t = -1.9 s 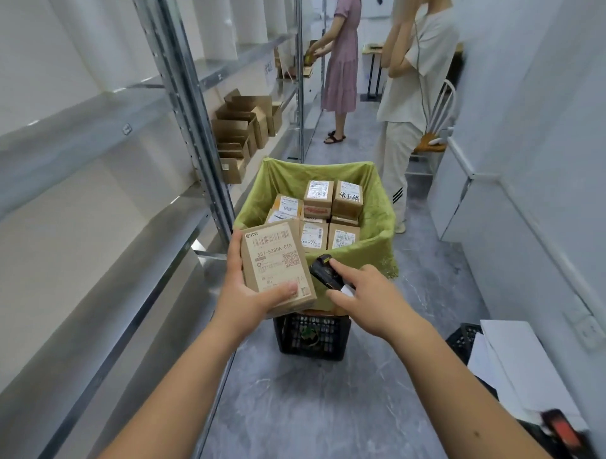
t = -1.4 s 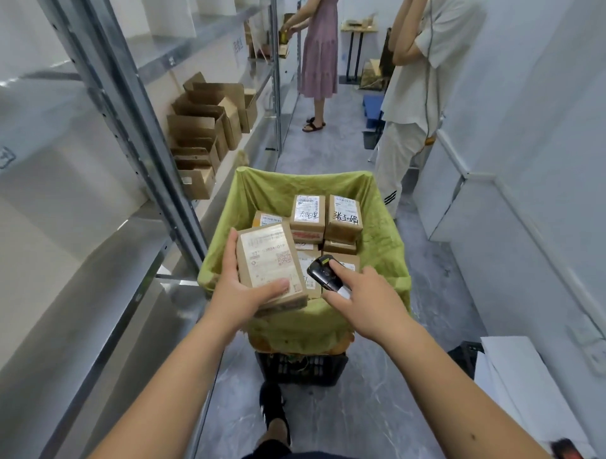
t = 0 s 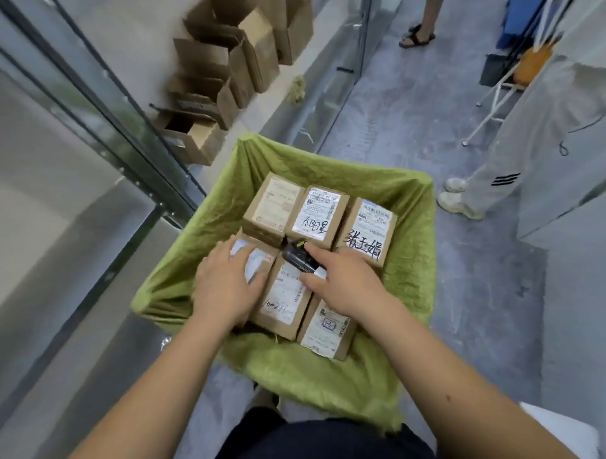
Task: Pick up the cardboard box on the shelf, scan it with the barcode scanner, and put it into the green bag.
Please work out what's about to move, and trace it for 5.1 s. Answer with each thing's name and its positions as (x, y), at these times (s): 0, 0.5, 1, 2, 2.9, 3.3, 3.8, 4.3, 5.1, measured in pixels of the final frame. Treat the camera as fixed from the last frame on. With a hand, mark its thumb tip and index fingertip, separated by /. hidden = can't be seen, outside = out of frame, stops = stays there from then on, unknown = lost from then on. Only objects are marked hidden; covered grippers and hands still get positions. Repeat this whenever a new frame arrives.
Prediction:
black handheld barcode scanner: (301, 258) (238, 351) outside hidden hidden hidden hidden hidden hidden
left hand: (266, 268)/(253, 248) (210, 408)/(171, 371) outside unknown
right hand: (301, 273)/(307, 239) (243, 374)/(233, 322) outside unknown

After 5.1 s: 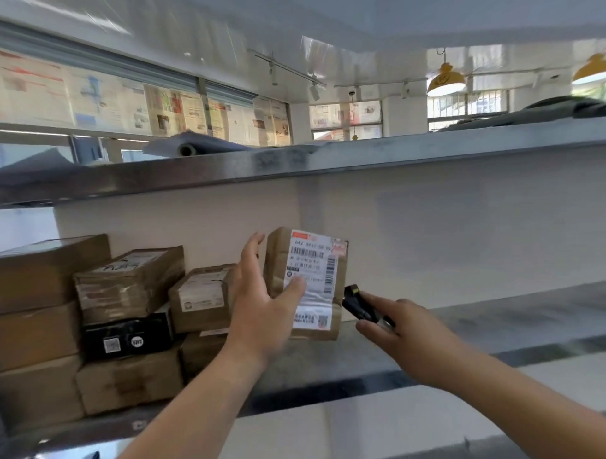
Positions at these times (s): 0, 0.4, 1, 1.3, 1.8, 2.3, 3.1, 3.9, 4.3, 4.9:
black handheld barcode scanner: (361, 306) (457, 385) outside outside outside outside outside hidden hidden hidden
cardboard box with red-topped white label: (306, 283) (418, 390) outside outside outside outside outside outside outside hidden
left hand: (301, 273)/(268, 226) (454, 429)/(351, 326) outside outside/(387, 458) outside/(371, 450) outside/(390, 457) outside unknown
right hand: (358, 320)/(354, 287) (470, 405)/(443, 362) outside outside outside outside outside unknown

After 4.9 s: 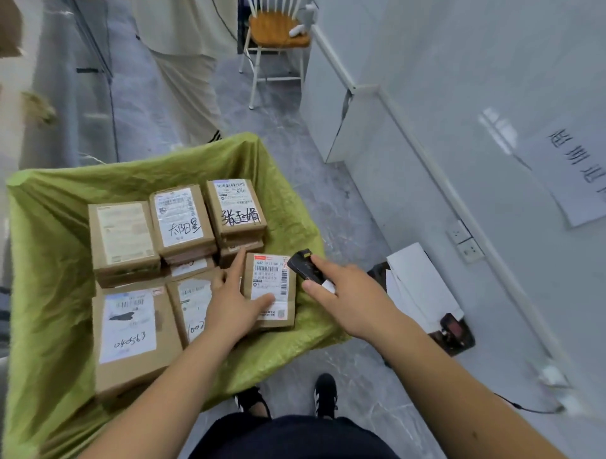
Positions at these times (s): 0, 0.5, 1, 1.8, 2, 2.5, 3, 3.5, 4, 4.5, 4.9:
black handheld barcode scanner: (307, 267) (304, 265) (276, 321) hidden hidden hidden hidden hidden hidden hidden hidden
cardboard box with red-topped white label: (270, 289) (264, 296) (257, 271) stops
left hand: (274, 296)/(243, 245) (279, 303)/(229, 270) (270, 386)/(199, 387) unknown
right hand: (305, 280)/(313, 250) (309, 277)/(302, 248) (289, 339)/(260, 295) unknown

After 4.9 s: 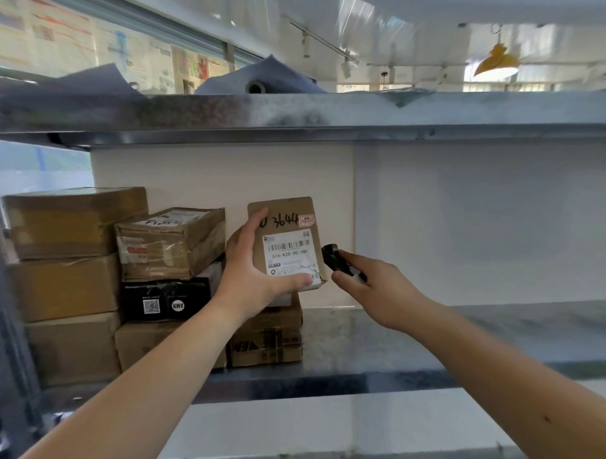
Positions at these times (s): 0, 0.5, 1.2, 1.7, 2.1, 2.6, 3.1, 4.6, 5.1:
black handheld barcode scanner: (338, 261) (348, 293) (367, 320) (473, 325) outside outside hidden hidden hidden
cardboard box marked 3644: (286, 243) (278, 245) (289, 245) (409, 273) outside outside outside outside outside
left hand: (310, 282)/(270, 210) (306, 284)/(275, 218) (316, 288)/(292, 220) (436, 333)/(398, 232) outside outside unknown
right hand: (335, 269)/(337, 246) (353, 300)/(344, 279) (372, 333)/(360, 305) (476, 342)/(465, 318) outside outside unknown

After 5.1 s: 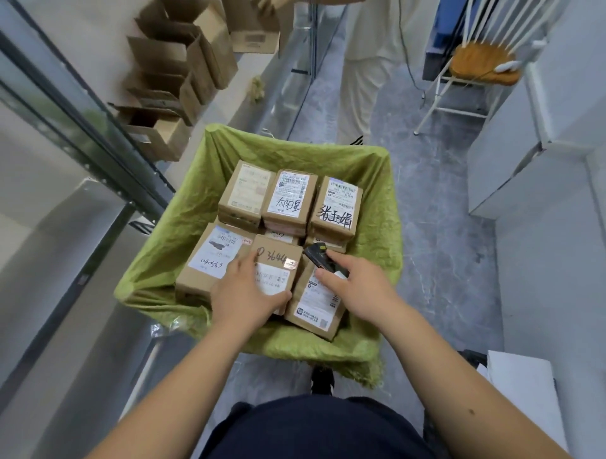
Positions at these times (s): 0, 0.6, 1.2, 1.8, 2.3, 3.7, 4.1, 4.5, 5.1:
black handheld barcode scanner: (321, 258) (281, 283) outside hidden hidden hidden hidden hidden hidden
left hand: (292, 291)/(254, 250) (264, 316)/(233, 280) outside unknown
right hand: (317, 268)/(328, 246) (278, 300)/(286, 266) outside unknown

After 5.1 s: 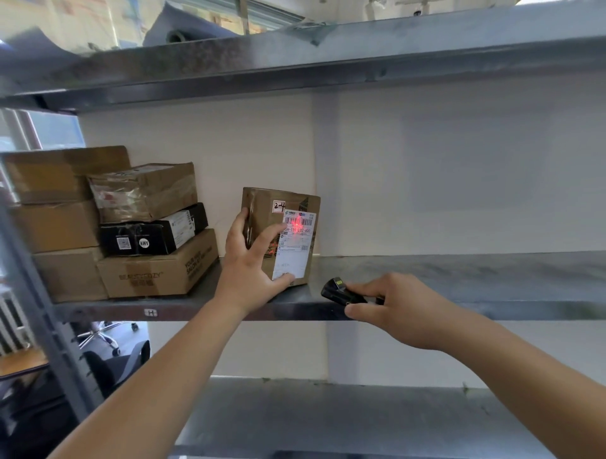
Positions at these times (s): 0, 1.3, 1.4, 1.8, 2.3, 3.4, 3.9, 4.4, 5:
black handheld barcode scanner: (343, 293) outside outside hidden hidden hidden hidden outside outside
taped cardboard box with 2-4 sticker: (281, 236) (440, 421) outside outside hidden outside outside hidden hidden
left hand: (293, 276)/(282, 224) outside/(440, 364) outside/(513, 422) outside unknown
right hand: (349, 305)/(340, 283) outside outside unknown

